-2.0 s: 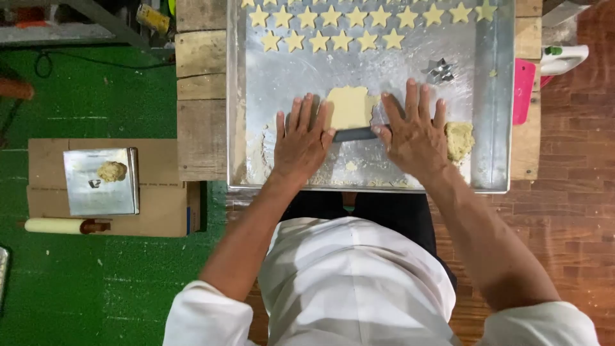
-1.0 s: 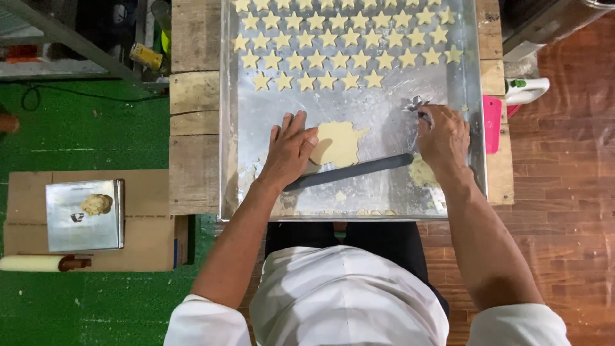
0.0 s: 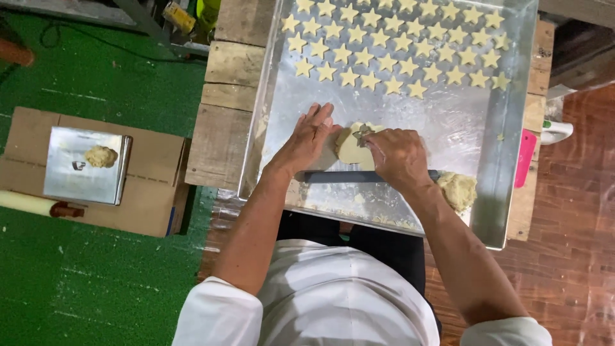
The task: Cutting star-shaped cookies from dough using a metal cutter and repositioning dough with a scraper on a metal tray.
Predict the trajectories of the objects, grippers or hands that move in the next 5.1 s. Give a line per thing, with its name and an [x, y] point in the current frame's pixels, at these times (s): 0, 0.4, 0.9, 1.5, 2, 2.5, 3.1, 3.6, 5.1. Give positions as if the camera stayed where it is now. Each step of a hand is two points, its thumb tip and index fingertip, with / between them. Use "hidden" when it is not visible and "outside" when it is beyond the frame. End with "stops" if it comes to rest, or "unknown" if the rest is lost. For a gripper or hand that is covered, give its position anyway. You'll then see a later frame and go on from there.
dark gray rolling pin: [369, 177] [369, 177] [369, 177] [363, 181] [365, 153] [360, 145] [359, 141] [358, 133] [361, 146]
metal star cookie cutter: [364, 136] [353, 136] stops
left hand: [330, 122]/[334, 106] [335, 125]/[334, 106] [337, 127]/[334, 106] [329, 193]/[330, 176] [332, 149]/[327, 145] [333, 138]/[321, 136] [333, 125]/[318, 135] [329, 110]/[312, 136] [331, 140]/[315, 141]
right hand: [369, 141]/[366, 140] [357, 144]/[356, 141] [355, 144]/[353, 144] [385, 195]/[387, 176] [387, 161]/[389, 147] [385, 151]/[384, 140] [389, 139]/[384, 135] [397, 133]/[382, 130] [385, 155]/[383, 143]

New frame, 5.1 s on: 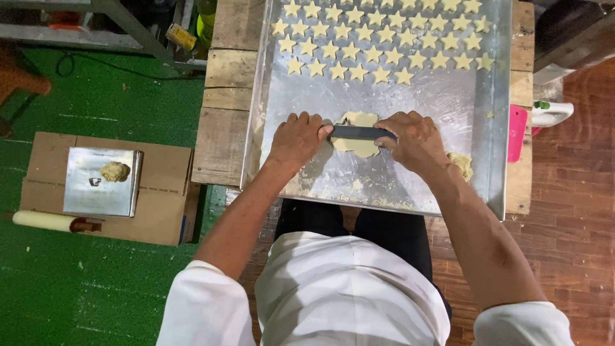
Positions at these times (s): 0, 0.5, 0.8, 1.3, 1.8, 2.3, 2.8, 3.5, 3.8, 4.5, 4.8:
dark gray rolling pin: [357, 133] [366, 181] [367, 186] stops
metal star cookie cutter: [344, 128] [344, 128] [346, 127] [347, 128] [376, 119] [372, 142] [362, 134] [363, 139] [362, 139] [337, 121] [340, 123]
star-shaped dough cookie: hidden [347, 126] [347, 126] [347, 126] [347, 126] [347, 124] [346, 125] [352, 122] [357, 119] [352, 118] [389, 110]
left hand: [328, 127]/[314, 131] [341, 165]/[329, 163] [337, 157]/[328, 161] [338, 134]/[336, 125] [335, 123]/[337, 114] [345, 139]/[347, 116] [342, 142]/[342, 113] [342, 124]/[344, 126] [348, 133]/[346, 124] [348, 116]/[344, 121] [350, 114]/[351, 116]
right hand: [381, 139]/[378, 128] [351, 146]/[355, 121] [350, 134]/[353, 124] [352, 132]/[354, 122] [365, 122]/[368, 107] [367, 131]/[361, 119] [357, 129]/[347, 121] [367, 114]/[363, 101] [362, 128]/[361, 113] [356, 124]/[357, 111] [386, 116]/[383, 106]

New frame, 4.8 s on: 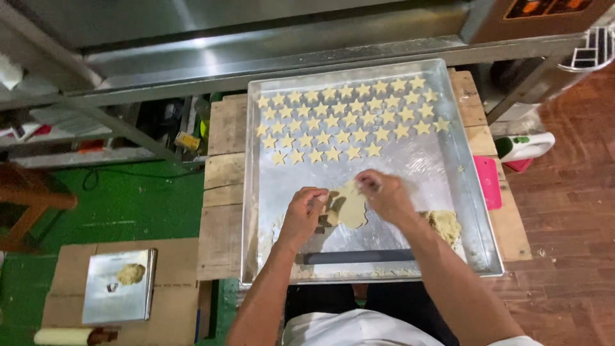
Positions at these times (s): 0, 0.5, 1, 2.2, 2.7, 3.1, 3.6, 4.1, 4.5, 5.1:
metal star cookie cutter: [319, 204] [329, 205] [332, 205] [327, 207] [316, 221] [329, 210] [345, 198] [348, 194] [343, 196] [340, 198]
star-shaped dough cookie: [361, 185] [400, 157] [396, 149] stops
left hand: [325, 196]/[328, 196] [325, 196]/[326, 194] [330, 200]/[330, 197] [322, 196]/[327, 201] [305, 230]/[315, 217] [316, 214]/[322, 210] [337, 200]/[342, 196] [323, 202]/[327, 194] [324, 203]/[328, 194] [327, 205]/[334, 199]
right hand: [360, 190]/[356, 182] [411, 173]/[412, 150] [402, 157]/[401, 146] [404, 154]/[410, 130] [399, 175]/[391, 157] [343, 220]/[336, 205] [355, 202]/[351, 201] [356, 196]/[355, 197] [351, 199]/[348, 200] [348, 199]/[345, 196]

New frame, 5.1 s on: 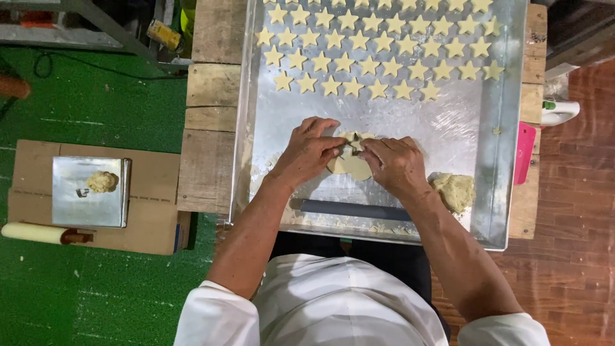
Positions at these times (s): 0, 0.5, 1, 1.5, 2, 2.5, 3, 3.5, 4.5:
metal star cookie cutter: [355, 145] [356, 146] [358, 142] [370, 143] [370, 146] [356, 145] stops
left hand: [337, 150]/[346, 144] [340, 146]/[349, 140] [347, 144]/[355, 130] [352, 143]/[357, 131] [334, 145]/[342, 134] [330, 155]/[344, 148] [329, 156]/[345, 148] [327, 157]/[345, 149] [326, 204]/[334, 194]
right hand: [364, 149]/[363, 145] [373, 147]/[369, 143] [362, 153]/[364, 145] [370, 149]/[374, 128] [377, 149]/[377, 138] [362, 153]/[365, 140] [363, 154]/[365, 136] [364, 153]/[363, 137] [383, 206]/[379, 194]

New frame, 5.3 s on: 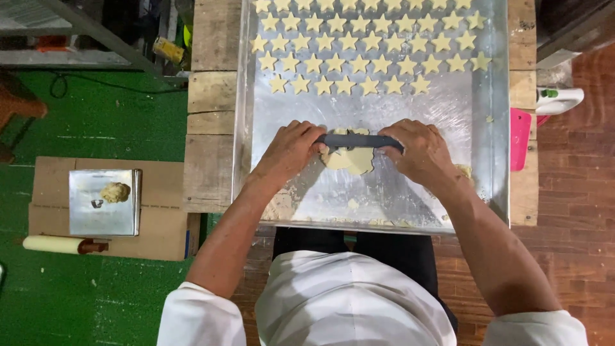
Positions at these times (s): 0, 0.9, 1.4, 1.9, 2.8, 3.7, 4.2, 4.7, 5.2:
dark gray rolling pin: [357, 140] [354, 135] [353, 135] [351, 145] [352, 143] [357, 206] stops
metal star cookie cutter: [354, 137] [354, 137] [354, 137] [354, 137] [354, 137] [354, 137] [349, 144] [376, 120] [370, 120]
left hand: [325, 145]/[324, 135] [329, 133]/[314, 133] [328, 132]/[317, 130] [326, 155]/[320, 142] [328, 146]/[318, 138] [325, 143]/[329, 137] [337, 133]/[340, 130] [337, 134]/[341, 134] [340, 135]/[345, 134]
right hand: [381, 149]/[381, 135] [378, 137]/[380, 131] [378, 139]/[379, 129] [381, 150]/[381, 141] [379, 148]/[380, 138] [364, 147]/[361, 131] [355, 149]/[356, 136] [380, 126]/[383, 114] [359, 133]/[357, 131]

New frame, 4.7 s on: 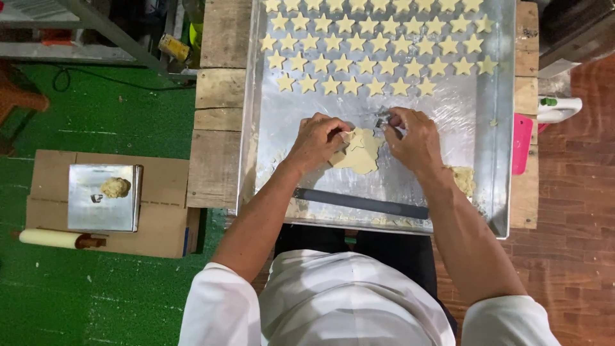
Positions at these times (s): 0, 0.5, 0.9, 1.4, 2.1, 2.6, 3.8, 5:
star-shaped dough cookie: [357, 140] [357, 140] [357, 140] [357, 140] [358, 141] [355, 139] [360, 141] [414, 110]
left hand: [344, 133]/[348, 133] [347, 134]/[352, 133] [345, 136]/[351, 134] [344, 134]/[356, 122] [352, 137]/[356, 137] [351, 128]/[357, 125] [354, 138]/[360, 118] [347, 128]/[352, 120]
right hand: [386, 127]/[390, 115] [365, 133]/[364, 131] [375, 142]/[374, 138] [376, 128]/[371, 123] [381, 127]/[373, 127] [364, 141]/[362, 138] [362, 144]/[362, 132] [413, 117]/[418, 104]

